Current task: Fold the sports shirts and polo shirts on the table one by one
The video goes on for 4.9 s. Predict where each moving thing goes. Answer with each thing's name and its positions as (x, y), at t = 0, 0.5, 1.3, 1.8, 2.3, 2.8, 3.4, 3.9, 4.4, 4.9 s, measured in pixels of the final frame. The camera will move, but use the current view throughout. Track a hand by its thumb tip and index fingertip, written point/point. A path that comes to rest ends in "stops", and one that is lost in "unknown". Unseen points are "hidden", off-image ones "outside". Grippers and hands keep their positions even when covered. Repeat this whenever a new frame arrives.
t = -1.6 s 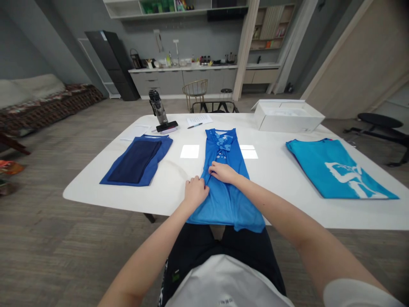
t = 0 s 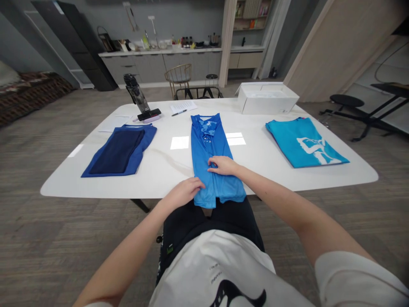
blue gradient sports shirt with yellow logo: (214, 159) (213, 158) (213, 160) (214, 160) (211, 146) (212, 144) (211, 143) (211, 142) (211, 138) (211, 137)
left hand: (200, 189)/(207, 191) (207, 186)/(211, 180) (192, 197)/(204, 201) (204, 192)/(204, 193) (197, 158)/(196, 149) (197, 150)/(201, 149) (200, 145)/(195, 143) (200, 143)/(193, 138) (201, 131)/(198, 131) (199, 127)/(196, 130)
right hand: (209, 170)/(210, 166) (214, 175)/(213, 169) (238, 183)/(234, 186) (236, 181)/(238, 184) (231, 158)/(227, 154) (231, 159)/(230, 160) (225, 147)/(230, 150) (225, 142)/(229, 144) (225, 132)/(226, 136) (220, 128)/(223, 131)

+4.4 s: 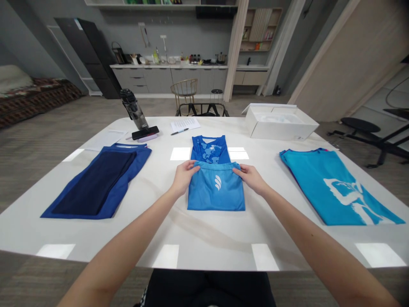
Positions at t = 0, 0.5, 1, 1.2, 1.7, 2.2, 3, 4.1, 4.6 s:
blue gradient sports shirt with yellow logo: (215, 177) (214, 170) (212, 163) (211, 154) (211, 160) (211, 159) (211, 159) (212, 166) (215, 200)
left hand: (202, 166)/(198, 163) (200, 155)/(196, 157) (200, 142)/(197, 145) (197, 130)/(198, 131) (209, 143)/(208, 140) (208, 148)/(209, 143) (210, 166)/(207, 158) (189, 187)/(192, 188) (198, 213)/(195, 214)
right hand: (232, 169)/(233, 172) (225, 157)/(229, 160) (226, 145)/(226, 147) (225, 134)/(225, 137) (211, 142)/(210, 139) (210, 145)/(210, 141) (216, 164)/(220, 156) (238, 188)/(235, 189) (239, 212)/(240, 213)

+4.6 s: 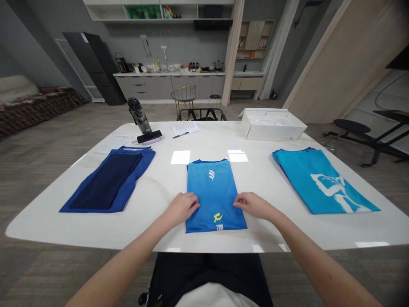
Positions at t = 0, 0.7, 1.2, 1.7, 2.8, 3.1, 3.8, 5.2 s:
blue gradient sports shirt with yellow logo: (213, 194) (214, 195) (220, 168) (365, 171) (318, 182) (316, 183) (320, 181) (320, 181)
left hand: (199, 205)/(196, 206) (196, 169)/(192, 166) (206, 142)/(207, 142) (334, 131)/(323, 129) (297, 162)/(293, 151) (309, 172)/(301, 164) (309, 193)/(306, 186) (105, 180)/(108, 181)
right hand: (235, 203)/(236, 205) (219, 166)/(222, 165) (245, 145)/(244, 145) outside (312, 158)/(314, 151) (319, 164)/(318, 160) (327, 187)/(325, 179) (122, 174)/(120, 173)

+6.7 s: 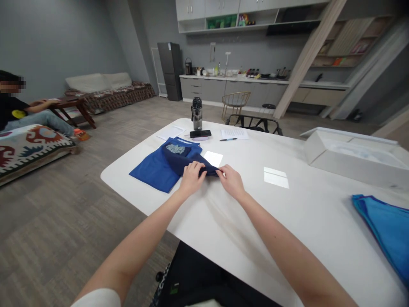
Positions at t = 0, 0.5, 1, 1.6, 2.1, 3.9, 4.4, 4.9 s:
navy shirt with patterned shoulders: (189, 163) (267, 192) (279, 206) (260, 223) (270, 225) (266, 216) (264, 203) (266, 214)
left hand: (205, 172)/(205, 168) (259, 190)/(258, 189) (273, 197)/(268, 197) (249, 194)/(246, 191) (257, 180)/(257, 180) (246, 165)/(252, 166) (235, 152)/(237, 155) (243, 181)/(238, 176)
right hand: (218, 170)/(217, 173) (340, 214)/(334, 222) (284, 215)/(279, 211) (258, 205)/(254, 205) (258, 193)/(258, 193) (262, 179)/(261, 183) (305, 192)/(298, 189) (279, 196)/(284, 192)

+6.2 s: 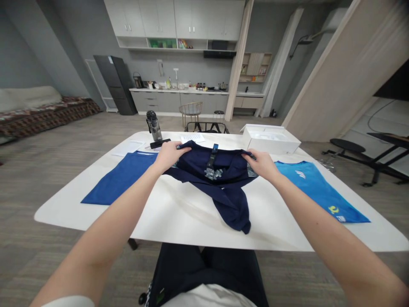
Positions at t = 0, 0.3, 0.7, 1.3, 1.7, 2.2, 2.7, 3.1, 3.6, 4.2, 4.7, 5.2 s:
navy shirt with patterned shoulders: (216, 177) (216, 161) (214, 191) (214, 180) (215, 187) (216, 183) (218, 175) (218, 172) (216, 171) (214, 179) (215, 181) (216, 187)
left hand: (190, 148)/(184, 152) (191, 108)/(183, 114) (207, 164)/(203, 164) (199, 141)/(197, 137) (203, 164)/(200, 160) (196, 158)/(195, 155) (194, 154)/(194, 150) (222, 178)/(228, 176) (217, 178)/(219, 177) (180, 198)/(188, 196) (194, 212)/(196, 209) (193, 224)/(193, 222)
right hand: (243, 155)/(242, 156) (267, 115)/(265, 116) (228, 165)/(227, 165) (229, 141)/(231, 138) (228, 165)/(233, 162) (234, 159)/(234, 158) (239, 156)/(240, 154) (231, 171)/(227, 170) (228, 181)/(223, 175) (243, 191)/(242, 191) (232, 212)/(230, 212) (244, 221)/(242, 220)

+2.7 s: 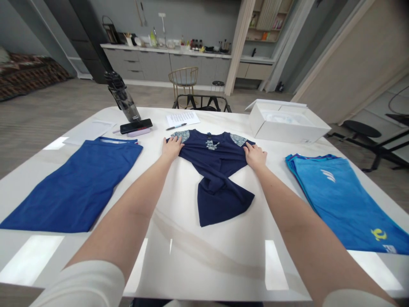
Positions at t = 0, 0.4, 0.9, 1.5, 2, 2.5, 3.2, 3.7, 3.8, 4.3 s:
navy shirt with patterned shoulders: (216, 171) (216, 172) (214, 172) (211, 189) (213, 194) (213, 203) (217, 211) (218, 205) (219, 202) (219, 193)
left hand: (183, 143)/(183, 137) (222, 184)/(230, 179) (216, 187)/(218, 185) (155, 224)/(169, 219) (178, 245)/(182, 236) (176, 267)/(177, 258) (205, 211)/(208, 207) (228, 145)/(229, 142) (230, 138)/(232, 135) (228, 135)/(229, 135)
right hand: (245, 147)/(246, 143) (235, 171)/(229, 168) (230, 186)/(223, 177) (253, 204)/(250, 203) (236, 242)/(233, 236) (254, 257)/(250, 251) (241, 203)/(240, 203) (254, 149)/(258, 146) (254, 148)/(258, 146) (254, 143)/(255, 147)

